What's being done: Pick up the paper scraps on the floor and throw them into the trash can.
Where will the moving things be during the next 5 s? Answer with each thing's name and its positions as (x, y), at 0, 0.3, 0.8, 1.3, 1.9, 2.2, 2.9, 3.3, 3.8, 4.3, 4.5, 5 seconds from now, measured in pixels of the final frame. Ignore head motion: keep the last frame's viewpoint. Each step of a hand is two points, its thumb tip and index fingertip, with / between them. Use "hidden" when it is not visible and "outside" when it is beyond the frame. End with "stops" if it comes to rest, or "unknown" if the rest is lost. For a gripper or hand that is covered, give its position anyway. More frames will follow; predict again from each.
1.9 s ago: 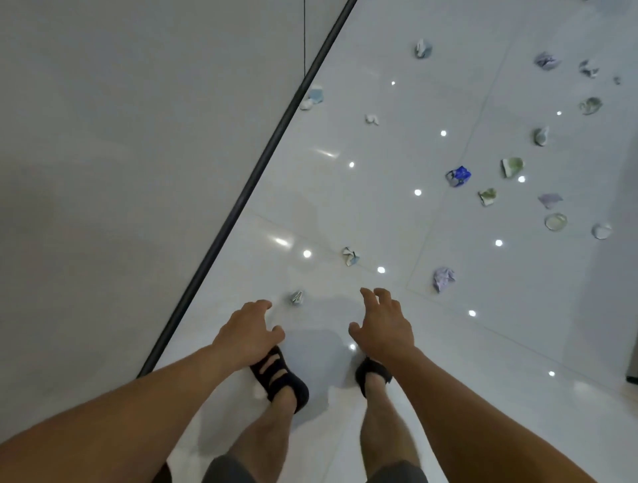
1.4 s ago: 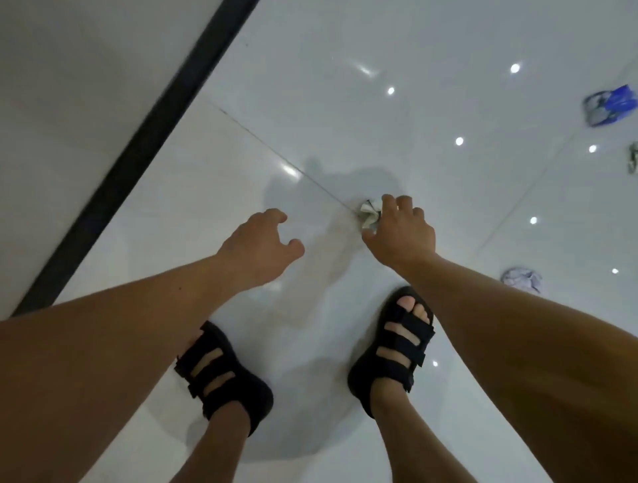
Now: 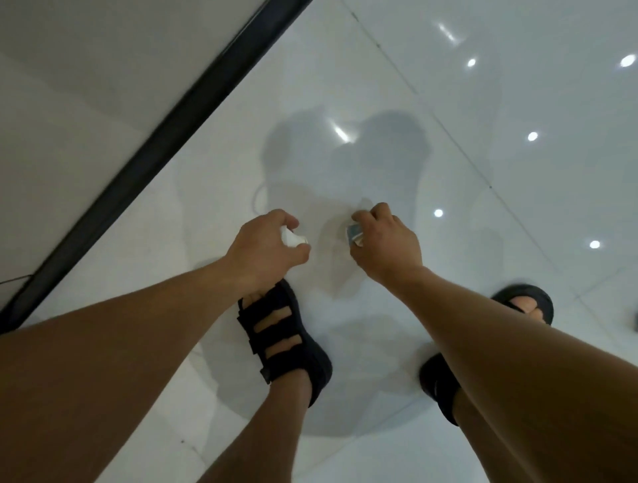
crumpled white paper scrap: (292, 237) (289, 215) hidden hidden hidden hidden hidden outside hidden hidden hidden hidden
crushed blue-gray paper cup: (355, 234) (376, 221) hidden hidden hidden hidden hidden outside hidden hidden hidden hidden
left hand: (309, 244)/(297, 223) (316, 225)/(295, 186) unknown
right hand: (353, 239)/(356, 216) (366, 228)/(379, 177) unknown

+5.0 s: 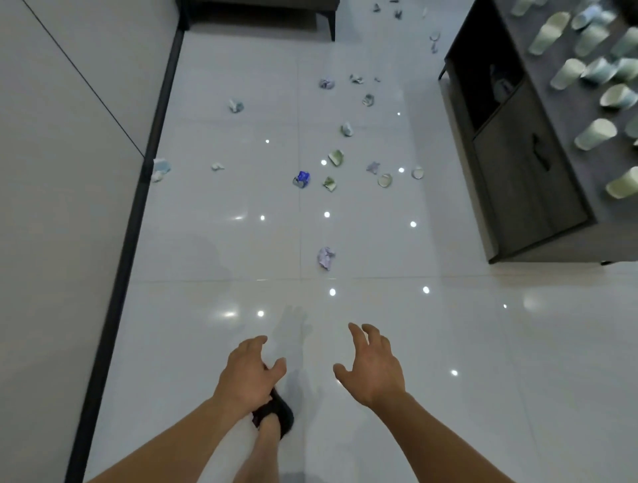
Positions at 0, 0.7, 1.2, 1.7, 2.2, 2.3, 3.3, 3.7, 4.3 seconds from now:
crumpled lavender paper ball: (326, 258) (326, 258) (326, 258) (305, 224) (275, 161) (270, 167) (230, 114) (170, 34) (120, 128)
crushed bright blue carton: (302, 179) (302, 179) (302, 179) (302, 179) (302, 179) (302, 179) (257, 120) (205, 40) (116, 107)
left hand: (283, 355)/(262, 333) (309, 217)/(295, 211) (320, 209)/(312, 206) (300, 206)/(294, 209) (280, 157)/(278, 155) (275, 164)/(274, 162) (232, 110)/(229, 111) (176, 23)/(170, 31) (142, 102)/(103, 120)
right hand: (335, 361)/(352, 321) (337, 248)/(348, 227) (326, 250)/(329, 229) (300, 222)/(308, 215) (273, 165)/(275, 152) (280, 169)/(281, 155) (253, 112)/(248, 111) (207, 19)/(193, 18) (121, 56)/(72, 66)

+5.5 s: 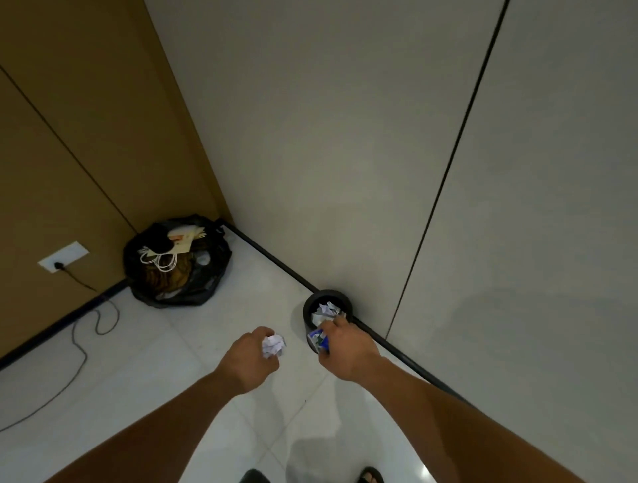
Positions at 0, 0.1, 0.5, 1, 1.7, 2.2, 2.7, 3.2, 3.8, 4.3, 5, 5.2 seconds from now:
crumpled lavender paper ball: (273, 346) (275, 330) (286, 262) (318, 263) (332, 303) hidden hidden hidden hidden hidden hidden hidden
crushed bright blue carton: (319, 340) (317, 330) (326, 291) (335, 298) (327, 322) (327, 322) (327, 322) hidden hidden hidden hidden hidden
left hand: (277, 360)/(275, 340) (277, 344)/(275, 329) (284, 268)/(287, 258) (313, 265)/(316, 261) (322, 300)/(328, 292) (345, 284)/(357, 278) (366, 307)/(399, 302) outside outside unknown
right hand: (321, 348)/(323, 325) (317, 336)/(319, 314) (312, 283)/(323, 273) (331, 281)/(343, 280) (327, 308)/(340, 314) (339, 303)/(363, 312) (360, 341)/(398, 368) outside outside unknown

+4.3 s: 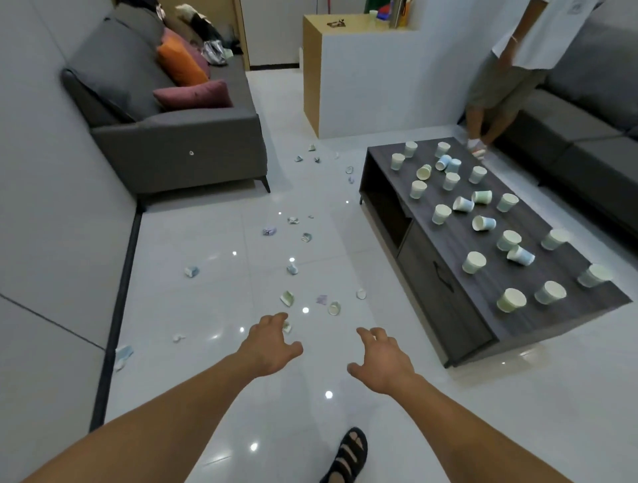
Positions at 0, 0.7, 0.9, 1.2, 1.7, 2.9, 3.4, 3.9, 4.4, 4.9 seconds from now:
crushed white and blue paper cup: (361, 293) (361, 293) (361, 293) (361, 293) (361, 293) (334, 348) (310, 318) (294, 302) (342, 336) outside
green paper cup with round white base: (334, 308) (334, 308) (334, 308) (334, 308) (334, 308) (336, 319) (326, 298) (308, 266) (330, 286) outside
left hand: (301, 342)/(284, 312) (343, 222)/(326, 217) (337, 213)/(321, 211) (343, 239)/(328, 242) (351, 287)/(339, 289) (335, 330)/(331, 333) (312, 301)/(307, 304) (303, 279)/(293, 286) (357, 308)/(345, 320) outside
right hand: (347, 363)/(359, 325) (374, 231)/(376, 216) (371, 221)/(371, 209) (373, 238)/(369, 232) (360, 291)/(357, 282) (340, 315)/(330, 313) (332, 298)/(320, 293) (319, 263)/(299, 261) (346, 277)/(318, 284) outside

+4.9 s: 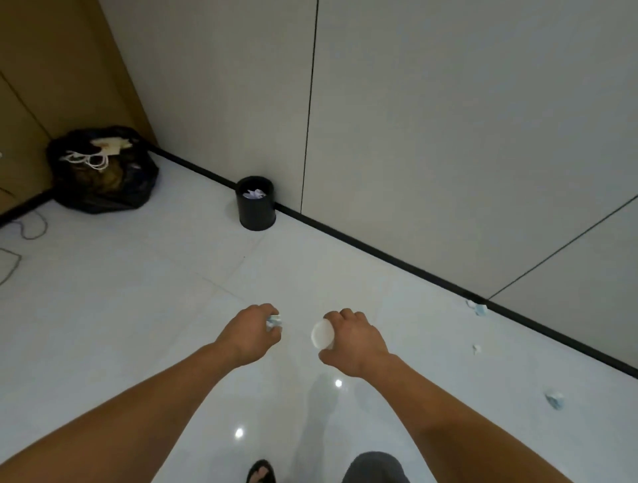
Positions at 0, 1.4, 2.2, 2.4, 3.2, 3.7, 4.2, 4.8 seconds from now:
crushed white and blue paper cup: (274, 322) (198, 132) (243, 160) (249, 177) hidden hidden hidden hidden
green paper cup with round white base: (323, 335) (222, 137) (254, 163) (257, 178) hidden hidden hidden hidden
left hand: (278, 326)/(277, 314) (198, 128)/(199, 129) (245, 153)/(246, 155) (250, 171)/(251, 172) (258, 155)/(265, 153) (271, 132)/(286, 133) (299, 158)/(320, 162) (380, 206)/(403, 214)
right hand: (321, 350)/(326, 316) (217, 144)/(226, 135) (249, 164)/(259, 164) (253, 178)/(264, 180) (261, 163)/(276, 167) (274, 142)/(295, 151) (285, 180)/(305, 198) (348, 231)/(367, 255)

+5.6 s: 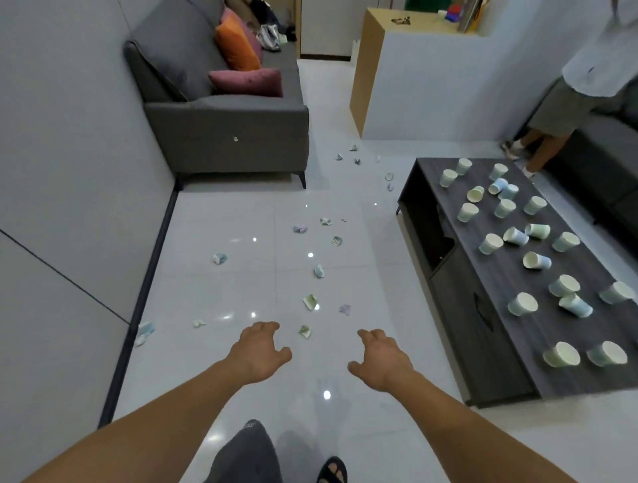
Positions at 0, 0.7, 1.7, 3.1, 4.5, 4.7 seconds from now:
small purple paper scrap: (345, 310) (345, 310) (334, 318) (272, 309) outside outside
small crushed green and white cup: (305, 332) (305, 332) (305, 332) (287, 303) outside outside
left hand: (289, 346)/(274, 319) (302, 250)/(288, 248) (322, 321)/(316, 321) (275, 307)/(270, 305) outside outside
right hand: (349, 361)/(360, 327) (345, 263)/(349, 253) (337, 317)/(335, 314) (289, 309)/(280, 297) outside outside

